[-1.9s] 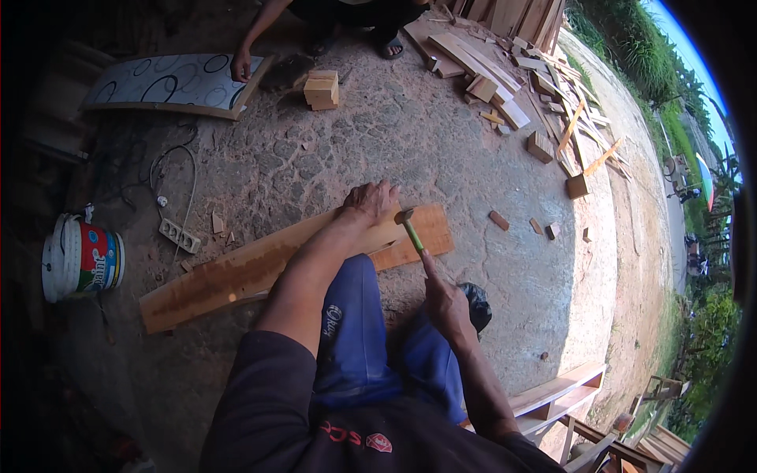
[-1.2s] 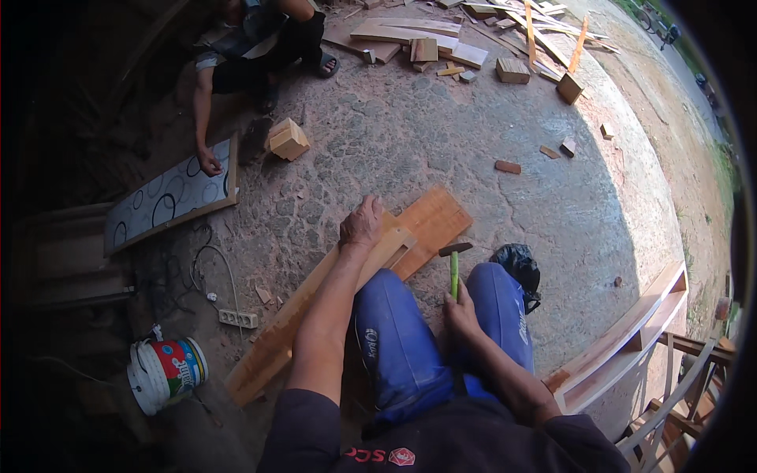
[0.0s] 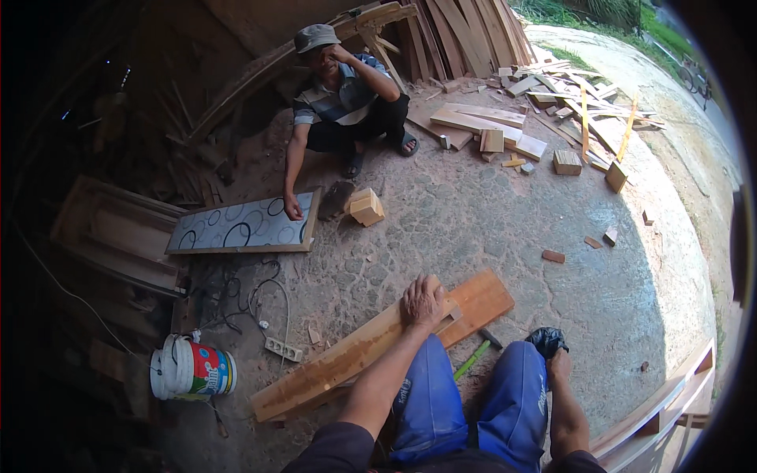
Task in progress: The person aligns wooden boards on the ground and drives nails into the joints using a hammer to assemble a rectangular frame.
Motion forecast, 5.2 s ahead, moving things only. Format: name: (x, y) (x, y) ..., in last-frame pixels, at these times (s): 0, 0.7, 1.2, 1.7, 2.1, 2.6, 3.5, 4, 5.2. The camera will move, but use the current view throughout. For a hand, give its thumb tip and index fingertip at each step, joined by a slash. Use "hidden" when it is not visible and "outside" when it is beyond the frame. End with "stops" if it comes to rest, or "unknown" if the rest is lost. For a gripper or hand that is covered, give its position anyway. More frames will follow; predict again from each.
hammer with green handle: (473, 358) (473, 358) (473, 358) (473, 358) (482, 352) (488, 350) (448, 275) (436, 257) (478, 357)
long pale wooden frame: (349, 356) (354, 352) (364, 346) (368, 345) (357, 350) (357, 351) (360, 350) (358, 350) (367, 347)
small metal nail: hidden hidden hidden (459, 314) (422, 279) (431, 277) (441, 272) (442, 275) hidden
left hand: (440, 289)/(428, 275) (448, 278)/(444, 276) (452, 295)/(452, 289) (460, 318)/(466, 315) (425, 277)/(425, 282) (430, 275)/(427, 284) (437, 274)/(436, 277) (438, 276)/(438, 274) (441, 280)/(438, 279)
right hand: (552, 359)/(556, 355) (557, 367)/(557, 368) (562, 353)/(565, 352) (471, 311)/(472, 318) (475, 351)/(475, 340) (480, 359)/(487, 347) (474, 310)/(466, 278) (470, 299)/(459, 264) (493, 384)/(493, 366)

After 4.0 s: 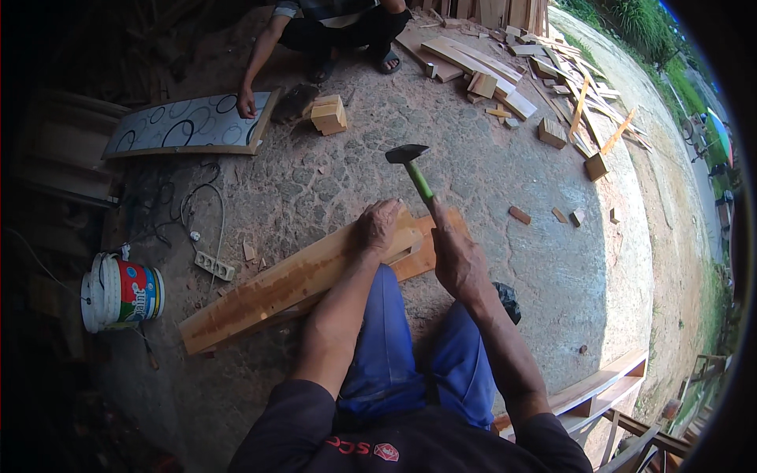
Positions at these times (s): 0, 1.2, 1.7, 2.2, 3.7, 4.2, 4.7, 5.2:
hammer with green handle: (420, 183) (426, 301) (373, 281) (399, 269) (412, 289) (376, 292) (400, 289) (453, 308)
long pale wooden frame: (298, 279) (307, 275) (316, 265) (318, 263) (313, 275) (327, 267) (321, 270) (309, 280)
left hand: (397, 206)/(397, 203) (397, 211)/(392, 209) (370, 211)/(371, 188) (374, 210)/(376, 187) (416, 205)/(414, 225) (406, 204)/(399, 183) (417, 203)/(414, 220) (410, 209)/(399, 223)
right hand: (442, 240)/(440, 197) (439, 333)/(441, 314) (385, 302)/(383, 291) (400, 288)/(403, 273) (422, 315)/(426, 310) (385, 307)/(387, 301) (401, 305)/(409, 303) (456, 336)/(459, 317)

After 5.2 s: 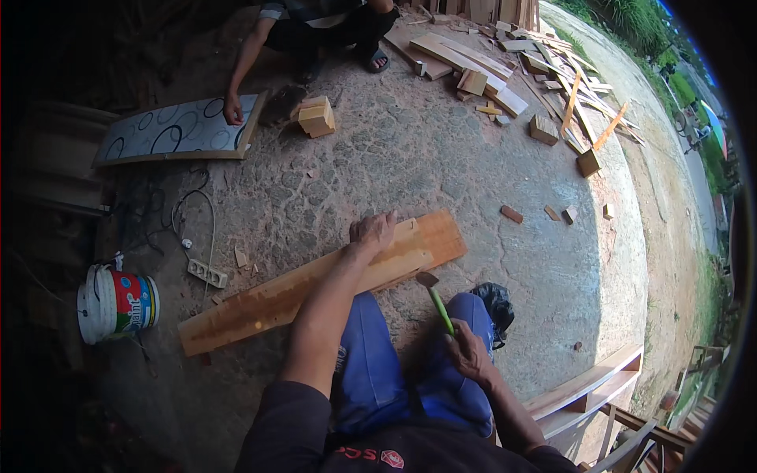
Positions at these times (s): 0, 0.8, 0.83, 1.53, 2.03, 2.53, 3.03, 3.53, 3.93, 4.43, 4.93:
hammer with green handle: (442, 311) (448, 192) (490, 172) (417, 250) (430, 254) (443, 259) (424, 243) (444, 242) (430, 301) (404, 311) (405, 307)
long pale wooden frame: (298, 290) (293, 295) (290, 299) (299, 293) (304, 289) (302, 296) (298, 290) (298, 288) (282, 302) (278, 304) (296, 285)
left hand: (395, 212)/(386, 227) (371, 222)/(364, 240) (373, 221)/(366, 239) (378, 217)/(370, 235) (380, 212)/(373, 232) (382, 224)/(374, 240) (378, 217)/(371, 235) (378, 212)/(371, 230) (360, 243)/(353, 230) (254, 316)/(245, 328) (248, 313)/(260, 301)
right hand: (447, 339)/(449, 320) (467, 251)/(476, 205) (484, 254)/(498, 220) (459, 275)/(466, 245) (453, 273)/(456, 243) (459, 282)/(461, 248) (449, 276)/(447, 241) (453, 284)/(462, 251) (430, 312)/(434, 297) (404, 330)/(404, 323) (395, 323)/(399, 317)

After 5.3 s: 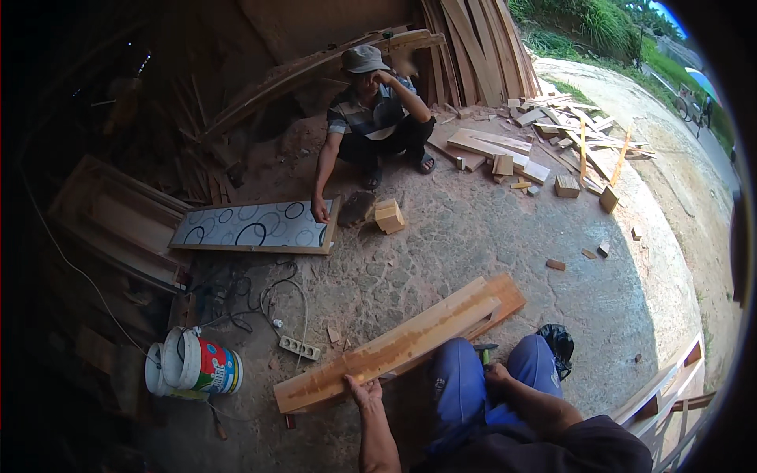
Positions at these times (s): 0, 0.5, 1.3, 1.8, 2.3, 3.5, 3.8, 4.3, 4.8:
long pale wooden frame: (393, 348) (323, 331) (399, 321) (416, 330) (408, 331) (402, 339) (405, 335) (397, 341) (401, 340)
left hand: (342, 375)/(352, 367) (281, 357)/(283, 337) (372, 304)/(366, 316) (406, 313)/(400, 312) (416, 312)/(404, 300) (440, 305)/(427, 301) (449, 302)/(438, 296) (447, 304)/(437, 301) (450, 302)/(440, 294)
right hand: (477, 373)/(479, 371) (479, 374)/(482, 371) (535, 345)/(533, 334) (561, 361)/(559, 361) (553, 361)/(553, 363) (555, 361)/(553, 357) (560, 337)/(560, 341) (559, 342)/(558, 344) (563, 351)/(566, 348)

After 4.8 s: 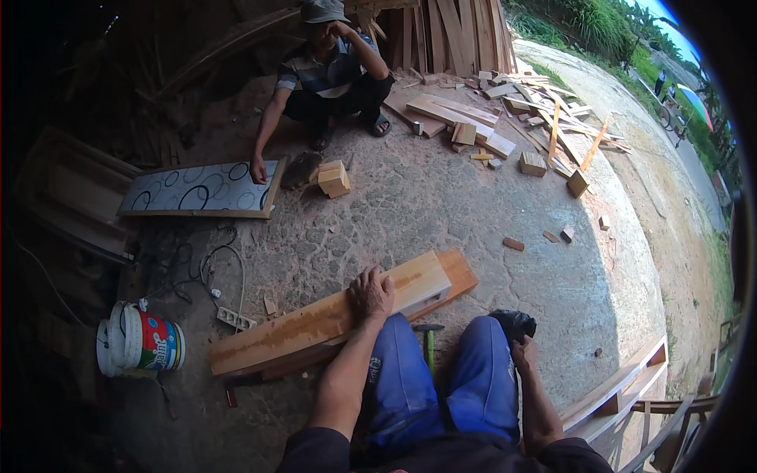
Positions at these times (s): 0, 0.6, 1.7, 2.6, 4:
hammer with green handle: (429, 348) (429, 348) (454, 339) (449, 243) (449, 249)
small metal nail: hidden (442, 299) (419, 253) (425, 254) (428, 248)
left hand: (389, 277)/(378, 267) (431, 310)/(435, 302) (425, 252)/(420, 255) (426, 254)/(421, 256) (406, 262)/(406, 248)
right hand: (516, 337)/(519, 334) (439, 307)/(444, 295) (449, 356)/(459, 335) (463, 286)/(461, 254) (467, 286)/(458, 260)

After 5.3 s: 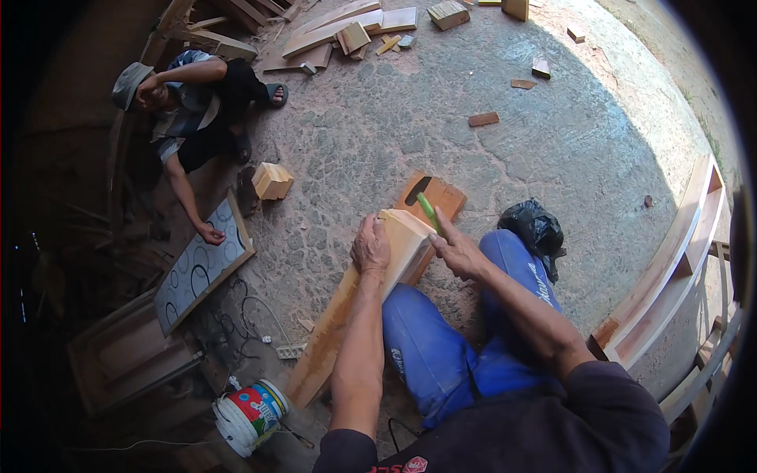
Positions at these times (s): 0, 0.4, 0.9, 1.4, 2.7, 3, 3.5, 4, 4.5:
hammer with green handle: (428, 210) (419, 206) (416, 201) (432, 194) (394, 189) (386, 204) (349, 145) (310, 104) outside
long pale wooden frame: (343, 305) (345, 306) (344, 305) (345, 309) (346, 320) (350, 315) (347, 323) stops
left hand: (379, 219)/(378, 214) (381, 220)/(379, 215) (378, 220)/(377, 215) (380, 218)/(378, 217) (373, 226)/(377, 235) (377, 220)/(380, 229) (374, 225)/(378, 233) (375, 221)/(380, 228) (370, 225)/(373, 230)
right hand: (439, 236)/(438, 210) (441, 220)/(432, 198) (433, 224)/(426, 202) (437, 224)/(434, 210) (433, 234)/(416, 197) (440, 242)/(412, 211) (421, 229)/(390, 184) (408, 223)/(366, 169) (413, 221)/(389, 184)

